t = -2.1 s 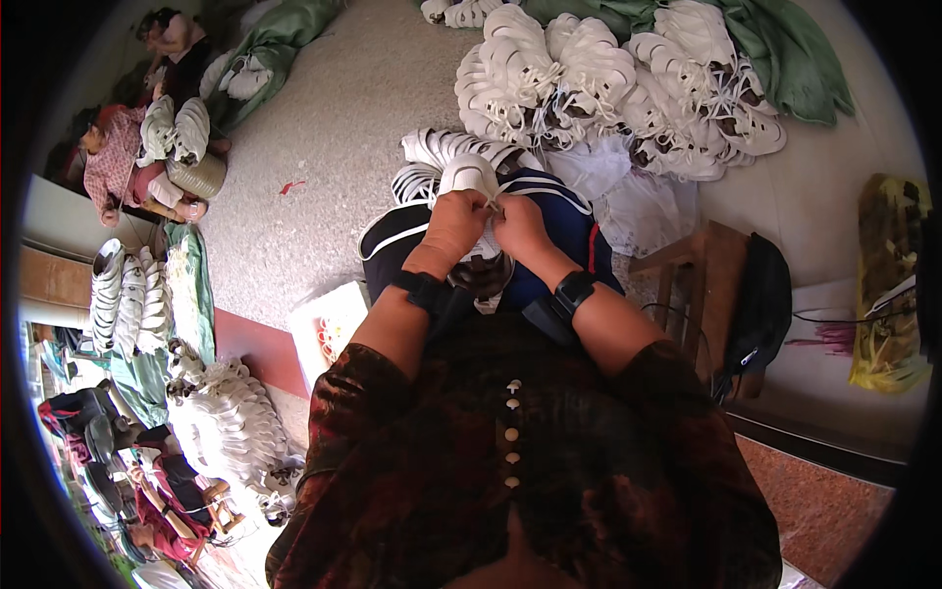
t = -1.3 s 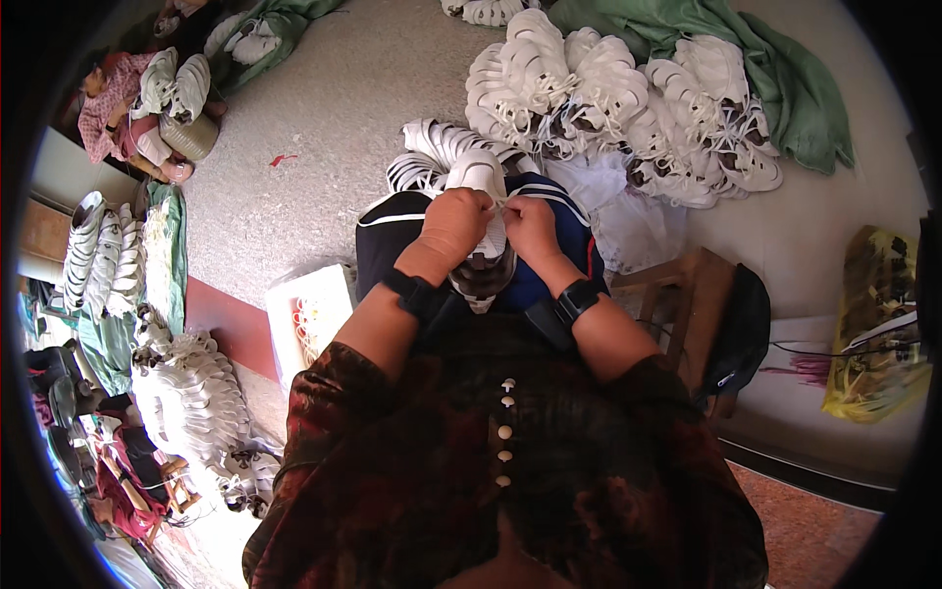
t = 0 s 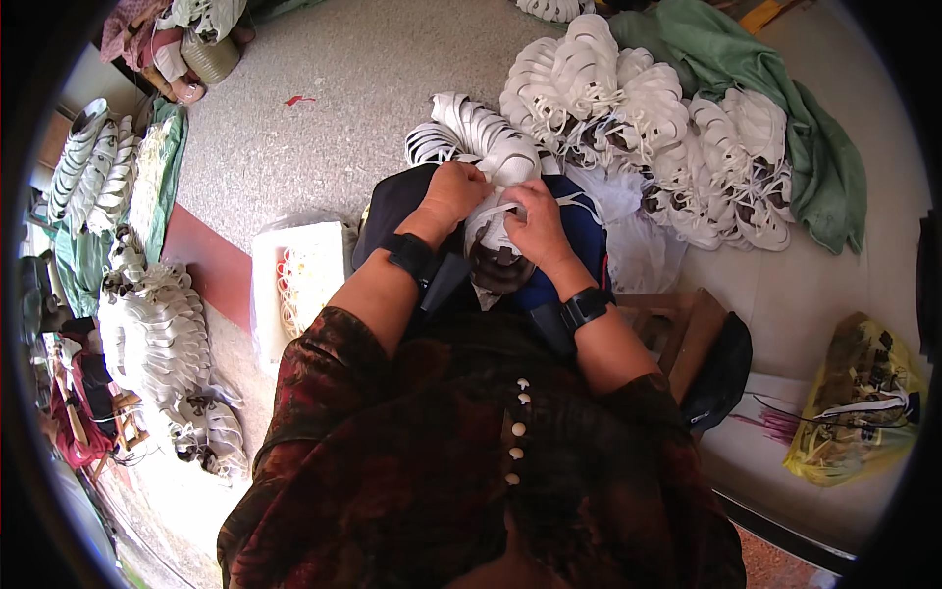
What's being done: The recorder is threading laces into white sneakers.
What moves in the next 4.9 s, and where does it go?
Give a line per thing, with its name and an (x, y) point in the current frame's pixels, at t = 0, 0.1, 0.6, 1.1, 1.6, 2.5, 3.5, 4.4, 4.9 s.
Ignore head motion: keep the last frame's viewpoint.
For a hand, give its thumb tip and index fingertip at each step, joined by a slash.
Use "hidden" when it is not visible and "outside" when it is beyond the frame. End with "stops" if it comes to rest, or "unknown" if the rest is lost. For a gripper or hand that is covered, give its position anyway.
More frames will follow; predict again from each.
white shoelace: (496, 206) (497, 204) (503, 196) (494, 196) (488, 197) (483, 197) (517, 194) (504, 197) (506, 201)
left hand: (486, 189)/(483, 191) (489, 189)/(484, 191) (493, 191)/(485, 191) (489, 205)/(478, 199) (477, 198)/(480, 191) (472, 204)/(473, 196) (496, 210)/(492, 205) (476, 195)/(474, 179) (494, 187)/(489, 199)
right hand: (512, 209)/(508, 198) (510, 209)/(508, 197) (510, 201)/(508, 195) (503, 205)/(501, 201) (499, 201)/(498, 198) (495, 204)/(495, 200) (553, 173)/(553, 184) (529, 207)/(532, 208) (534, 180)/(533, 185)

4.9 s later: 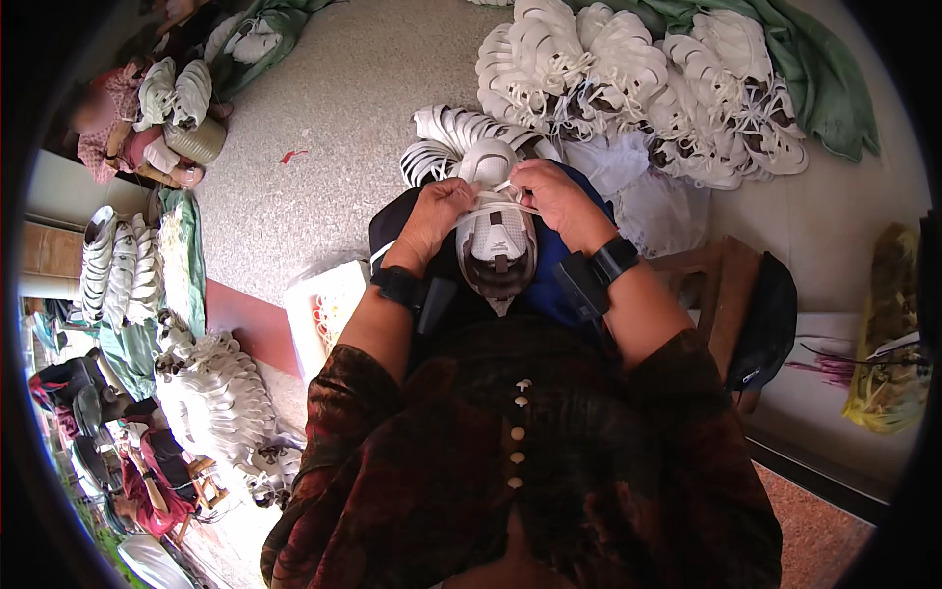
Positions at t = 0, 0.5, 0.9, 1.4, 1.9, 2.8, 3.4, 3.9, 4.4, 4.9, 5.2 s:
white shoelace: (493, 203) (497, 201) (494, 198) (497, 207) (497, 206) (499, 203) (493, 205) (493, 200) (511, 211) (489, 206) (474, 211)
left hand: (476, 193)/(476, 206) (468, 204)/(459, 216) (474, 199)/(457, 211) (406, 205)/(402, 200) (413, 234)/(409, 231) (305, 298)/(296, 311) (476, 216)/(469, 220) (473, 212)/(467, 222) (507, 214)/(503, 212) (466, 244)/(464, 241) (462, 212)/(456, 211)
right hand: (515, 174)/(516, 180) (524, 188)/(527, 191) (509, 188)/(518, 197) (628, 198)/(627, 191) (628, 200)/(632, 196) (748, 211)/(756, 219) (524, 200)/(535, 207) (519, 201)/(525, 204) (518, 225)/(522, 221) (517, 216)/(521, 212) (490, 219)/(493, 218)

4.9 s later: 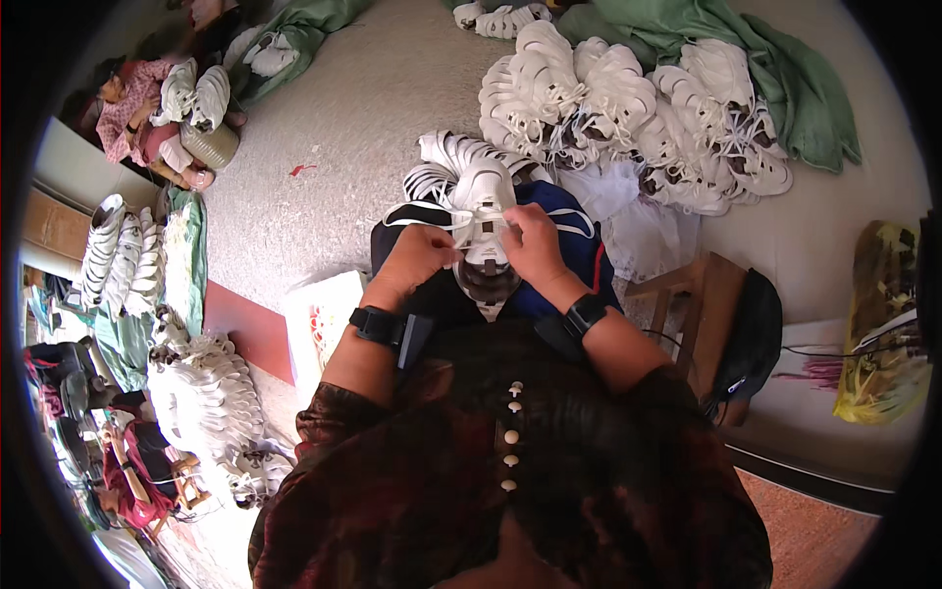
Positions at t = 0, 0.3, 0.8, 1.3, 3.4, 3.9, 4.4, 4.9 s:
white shoelace: (480, 218) (466, 223) (476, 215) (478, 217) (494, 224) (490, 224) (499, 211) (495, 219)
left hand: (458, 252)/(456, 250) (454, 223)/(449, 222) (472, 213)/(472, 213) (471, 218)/(465, 220) (485, 231)/(486, 229) (478, 234)/(477, 231) (478, 230)/(470, 231) (467, 232)/(460, 233)
right hand: (505, 228)/(509, 224) (480, 231)/(483, 230) (486, 236)/(486, 225) (487, 236)/(487, 227) (508, 241)/(503, 224) (490, 256)/(486, 247) (517, 215)/(515, 224) (514, 221)/(515, 231)

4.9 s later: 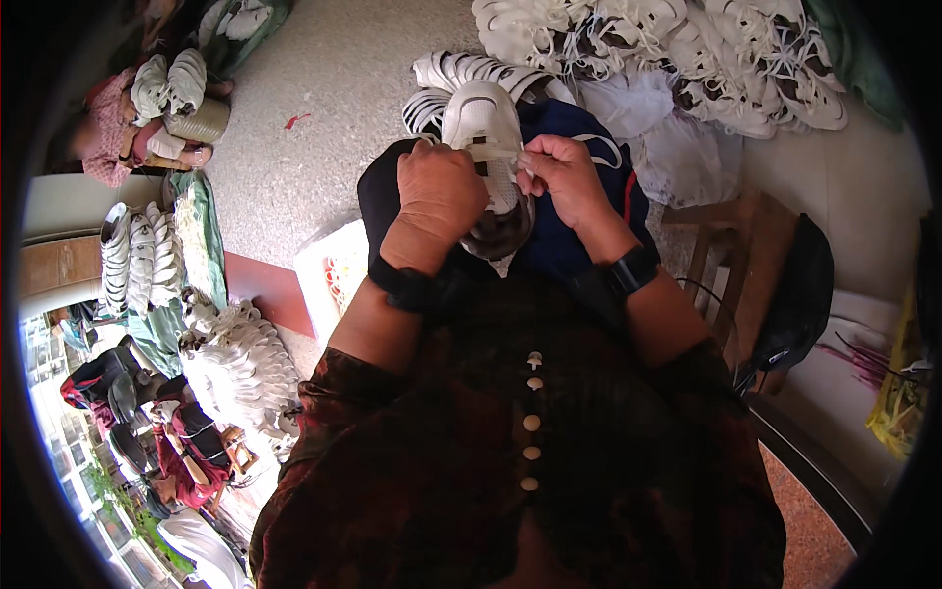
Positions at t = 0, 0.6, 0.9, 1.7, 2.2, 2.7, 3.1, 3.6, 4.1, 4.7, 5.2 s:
left hand: (465, 171)/(457, 172) (479, 160)/(483, 158) (495, 161)/(496, 160) (481, 165)/(481, 161) (479, 162)/(480, 162) (494, 174)/(494, 159) (502, 213)/(506, 206) (438, 113)/(453, 116) (436, 115)/(452, 119) (461, 184)/(461, 178) (466, 172)/(467, 169)
right hand: (521, 154)/(522, 167) (510, 148)/(508, 152) (517, 149)/(516, 151) (511, 153)/(503, 153) (502, 154)/(500, 154) (505, 155)/(506, 158) (528, 152)/(523, 145) (517, 160)/(513, 157) (517, 162)/(513, 163) (509, 163)/(506, 160) (502, 156)/(503, 155)

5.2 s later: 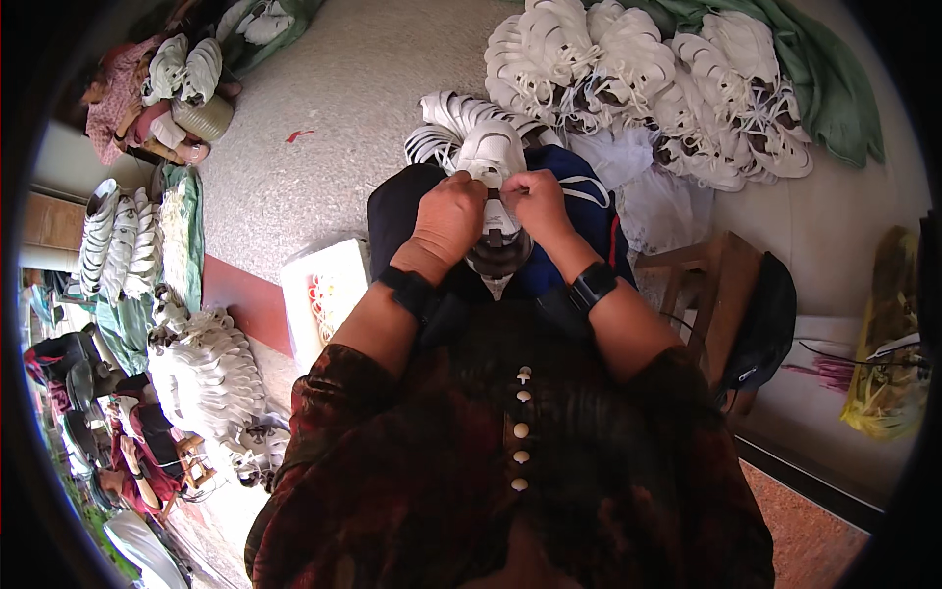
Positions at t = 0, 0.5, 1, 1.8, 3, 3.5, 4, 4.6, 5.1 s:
left hand: (476, 202)/(477, 199) (463, 194)/(466, 196) (318, 206)/(310, 215) (467, 186)/(464, 179) (470, 188)/(460, 190) (397, 220)/(395, 212) (473, 205)/(468, 186) (463, 213)/(459, 200) (470, 220)/(468, 219)
right hand: (507, 192)/(508, 191) (500, 183)/(508, 177) (663, 181)/(667, 198) (520, 183)/(523, 194) (521, 186)/(532, 192) (591, 209)/(598, 202) (518, 203)/(515, 193) (521, 201)/(522, 193) (531, 186)/(536, 186)

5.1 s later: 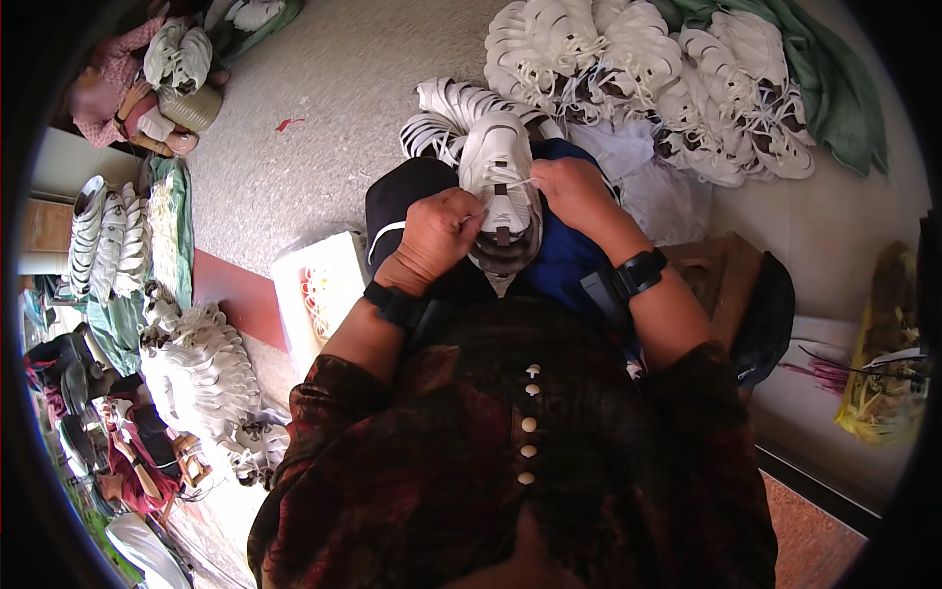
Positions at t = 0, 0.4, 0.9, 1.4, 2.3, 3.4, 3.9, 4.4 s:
white shoelace: (502, 183) (498, 187) (498, 186) (498, 184) (499, 187) (478, 193) (483, 190) (484, 187)
left hand: (476, 216)/(475, 215) (452, 205)/(448, 204) (306, 232)/(307, 236) (282, 300)/(278, 304) (468, 207)/(465, 210) (456, 211)/(456, 211) (475, 188)/(472, 184) (473, 190)/(466, 189)
right hand: (539, 181)/(544, 181) (545, 190)/(546, 190) (683, 184)/(683, 183) (752, 213)/(754, 213) (526, 190)/(535, 191) (503, 198)/(500, 192) (499, 205)/(494, 194) (507, 200)/(491, 190)

